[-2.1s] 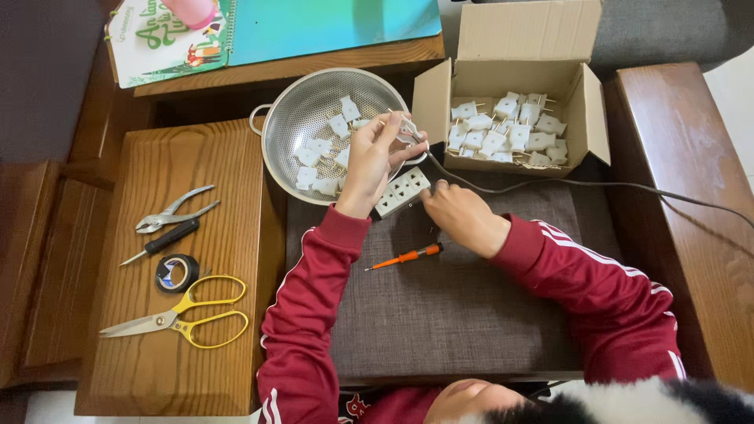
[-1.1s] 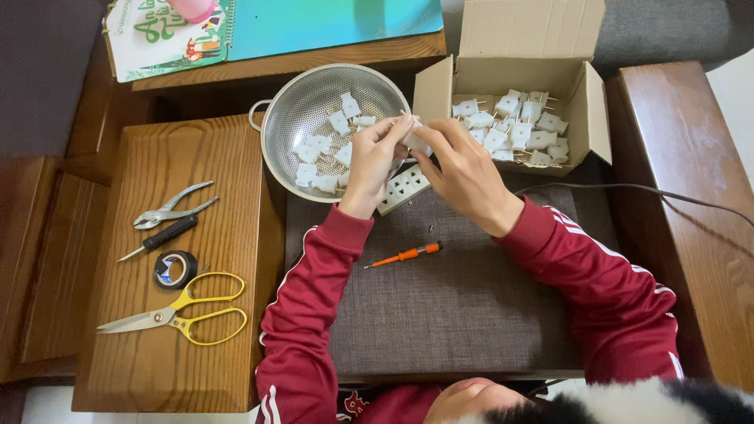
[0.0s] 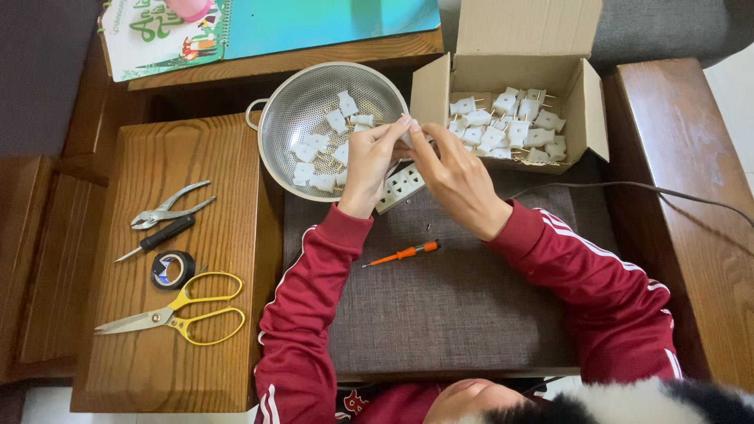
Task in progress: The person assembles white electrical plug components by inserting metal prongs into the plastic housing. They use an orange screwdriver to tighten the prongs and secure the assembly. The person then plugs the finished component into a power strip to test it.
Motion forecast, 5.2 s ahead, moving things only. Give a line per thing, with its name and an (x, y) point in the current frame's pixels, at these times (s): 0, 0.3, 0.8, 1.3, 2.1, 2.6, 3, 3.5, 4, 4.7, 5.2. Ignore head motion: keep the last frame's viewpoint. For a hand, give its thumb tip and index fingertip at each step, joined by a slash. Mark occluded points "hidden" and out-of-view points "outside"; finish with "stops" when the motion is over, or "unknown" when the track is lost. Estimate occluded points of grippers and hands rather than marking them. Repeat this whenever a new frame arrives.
white two-prong plug on a dark cord: (408, 133) (406, 132) (417, 126) (416, 121) (383, 105) (380, 102) (394, 103) (396, 108) (396, 103) (408, 116) (408, 111)
white plug cover half: (409, 137) (408, 134) (420, 126) (417, 121) hidden hidden hidden hidden hidden hidden hidden
orange screwdriver: (404, 253) (404, 253) (404, 253) (404, 253) (401, 251) (440, 104) (463, 71) (402, 230) stops
left hand: (411, 117)/(417, 127) (405, 115)/(413, 123) (417, 119)/(416, 110) (422, 125)/(415, 106) (384, 100)/(373, 83) (378, 102)/(376, 74) (400, 113)/(383, 79) (401, 115)/(392, 88) (403, 110)/(392, 85) (412, 122)/(407, 96) (413, 123)/(403, 95)
right hand: (415, 150)/(415, 130) (416, 145)/(409, 123) (414, 143)/(423, 109) (423, 131)/(416, 132) (412, 251)/(408, 238) (460, 107)/(447, 97) (478, 76)/(473, 74) (412, 223)/(408, 225) (446, 182)/(444, 185) (420, 201)/(417, 200) (414, 119)/(418, 117)

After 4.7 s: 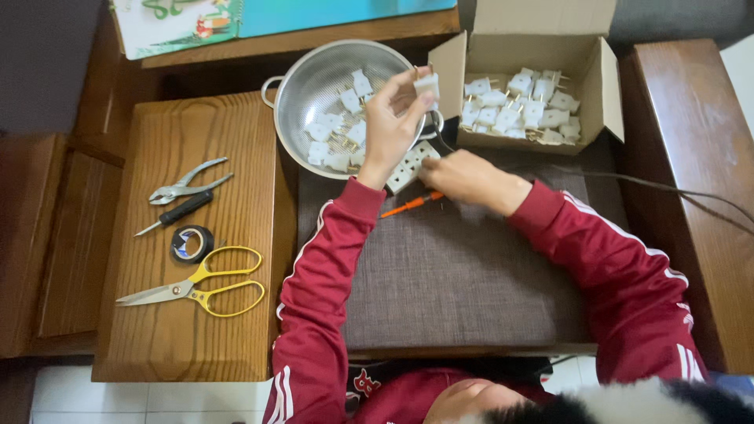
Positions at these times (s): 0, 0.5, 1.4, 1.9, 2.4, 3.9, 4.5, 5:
white two-prong plug on a dark cord: (428, 90) (429, 84) (445, 90) (449, 92) (447, 94) (447, 93) (445, 94) (441, 99)
left hand: (432, 96)/(427, 70) (433, 96)/(424, 68) (442, 101)/(438, 72) (442, 105)/(440, 77) (443, 102)/(442, 76) (446, 105)/(443, 85) (445, 102)/(442, 84) (444, 108)/(436, 91)
right hand: (434, 179)/(431, 178) (435, 91)/(440, 90) (450, 95)/(452, 94) (450, 95)/(462, 67) (449, 97)/(458, 68) (454, 101)/(461, 101) (454, 96)/(459, 97) (452, 98)/(456, 99)

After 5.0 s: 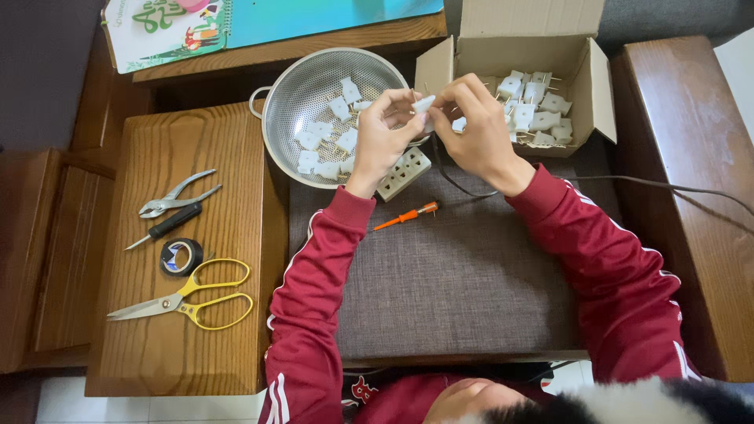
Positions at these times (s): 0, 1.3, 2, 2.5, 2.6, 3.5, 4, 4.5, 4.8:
white two-prong plug on a dark cord: (424, 107) (427, 109) (430, 110) (436, 99) (436, 98) (410, 90) (405, 93) (373, 142) (363, 164)
left hand: (428, 116)/(420, 99) (424, 111)/(425, 92) (424, 110)/(423, 92) (429, 112)/(424, 97) (434, 116)/(427, 94) (416, 104)/(404, 90) (415, 106)/(398, 94) (389, 163)/(372, 154) (369, 172)/(363, 168)
right hand: (435, 106)/(438, 107) (434, 106)/(442, 92) (430, 107)/(433, 96) (435, 101)/(444, 89) (438, 102)/(446, 89) (423, 202)/(432, 204) (455, 229)/(451, 214) (451, 229)/(445, 215) (447, 228)/(445, 212)

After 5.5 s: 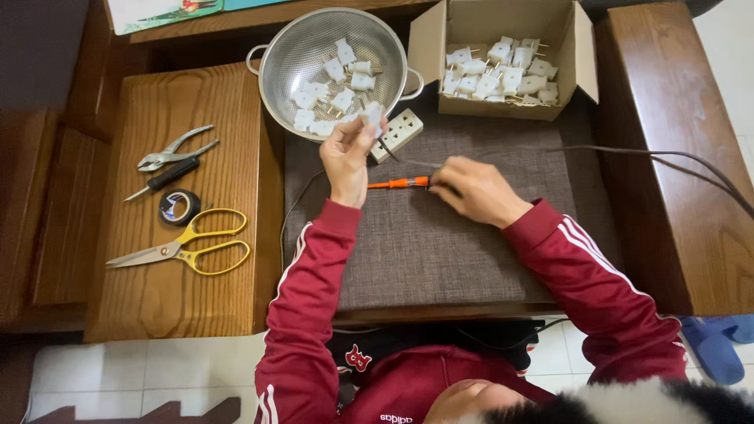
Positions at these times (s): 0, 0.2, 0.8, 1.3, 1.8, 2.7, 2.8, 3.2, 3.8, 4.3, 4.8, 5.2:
white two-prong plug on a dark cord: (372, 118) (383, 119) (414, 91) (436, 102) (427, 111) (432, 112) (433, 112) (434, 111) (428, 109) (430, 109) (432, 110) (425, 103)
left hand: (376, 124)/(368, 118) (390, 128)/(381, 121) (421, 105)/(411, 94) (438, 107)/(433, 103) (427, 116)/(423, 106) (429, 114)/(426, 110) (431, 113)/(427, 109) (432, 114)/(427, 103) (424, 115)/(424, 103) (428, 116)/(424, 110) (428, 117)/(428, 111) (418, 112)/(421, 103)
right hand: (435, 189)/(434, 182) (427, 189)/(421, 173) (439, 135)/(437, 138) (452, 92)/(449, 90) (442, 106)/(439, 107) (445, 108)/(442, 107) (445, 108)/(441, 107) (440, 109)/(443, 108) (443, 109)/(448, 104) (443, 111)/(443, 108) (442, 113)/(442, 115) (434, 125)/(428, 115)

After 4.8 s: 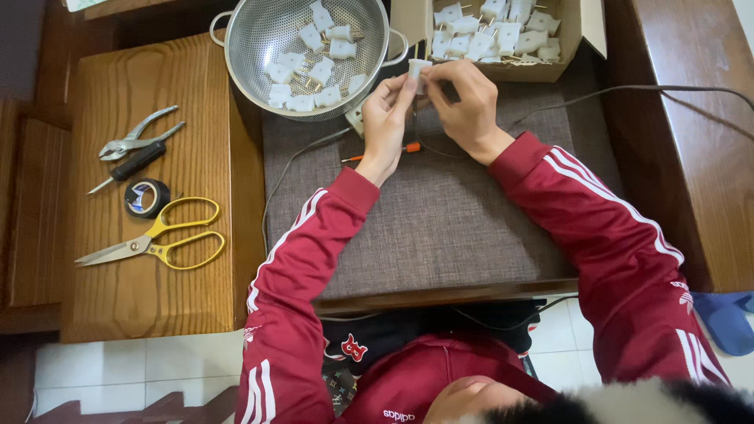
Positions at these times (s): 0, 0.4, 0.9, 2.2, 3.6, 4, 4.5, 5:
white two-prong plug on a dark cord: (417, 73) (408, 65) (418, 74) (425, 87) (429, 91) stops
orange screwdriver: (406, 148) (406, 148) (406, 148) (492, 77) (472, 93) (481, 91) stops
left hand: (413, 82)/(413, 75) (402, 76)/(405, 66) (415, 83)/(416, 73) (425, 91)/(427, 83) (433, 98)/(427, 93) (437, 99)/(428, 97) stops
right hand: (428, 74)/(428, 77) (420, 89)/(412, 78) (434, 101)/(424, 92) (496, 76)/(499, 74) (475, 99)/(481, 92) (480, 93)/(497, 86) (498, 78)/(502, 89) (497, 88)/(509, 84)

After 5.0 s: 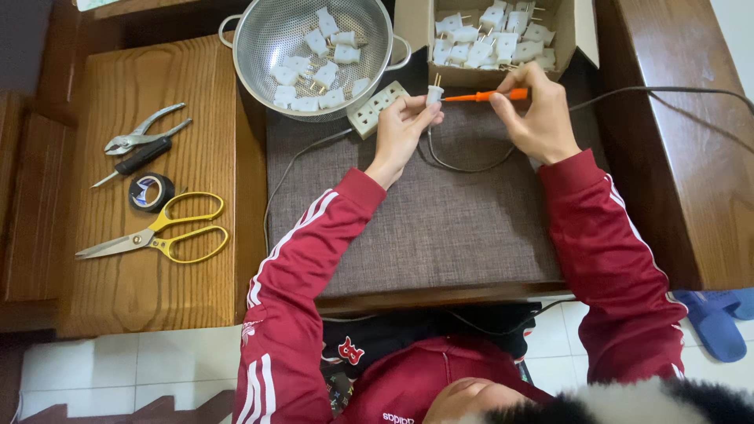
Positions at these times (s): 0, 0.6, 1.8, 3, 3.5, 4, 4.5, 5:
white two-prong plug on a dark cord: (434, 98) (437, 97) (434, 96) (434, 99) (435, 96) (433, 96) (431, 78) (415, 72)
orange screwdriver: (484, 97) (489, 96) (485, 98) (477, 105) (480, 104) (480, 107) (496, 135) (408, 194)
left hand: (439, 105)/(432, 101) (441, 106)/(434, 102) (435, 104)/(433, 100) (438, 110)/(432, 105) (438, 105)/(433, 103) (437, 105)/(429, 96) (438, 93)/(422, 70) (428, 76)/(420, 58)
right hand: (495, 94)/(506, 91) (503, 86)/(512, 81) (480, 97)/(500, 99) (481, 102)/(487, 108) (479, 107)/(485, 104) (481, 107)/(482, 106) (502, 140)/(499, 137) (411, 186)/(406, 148)

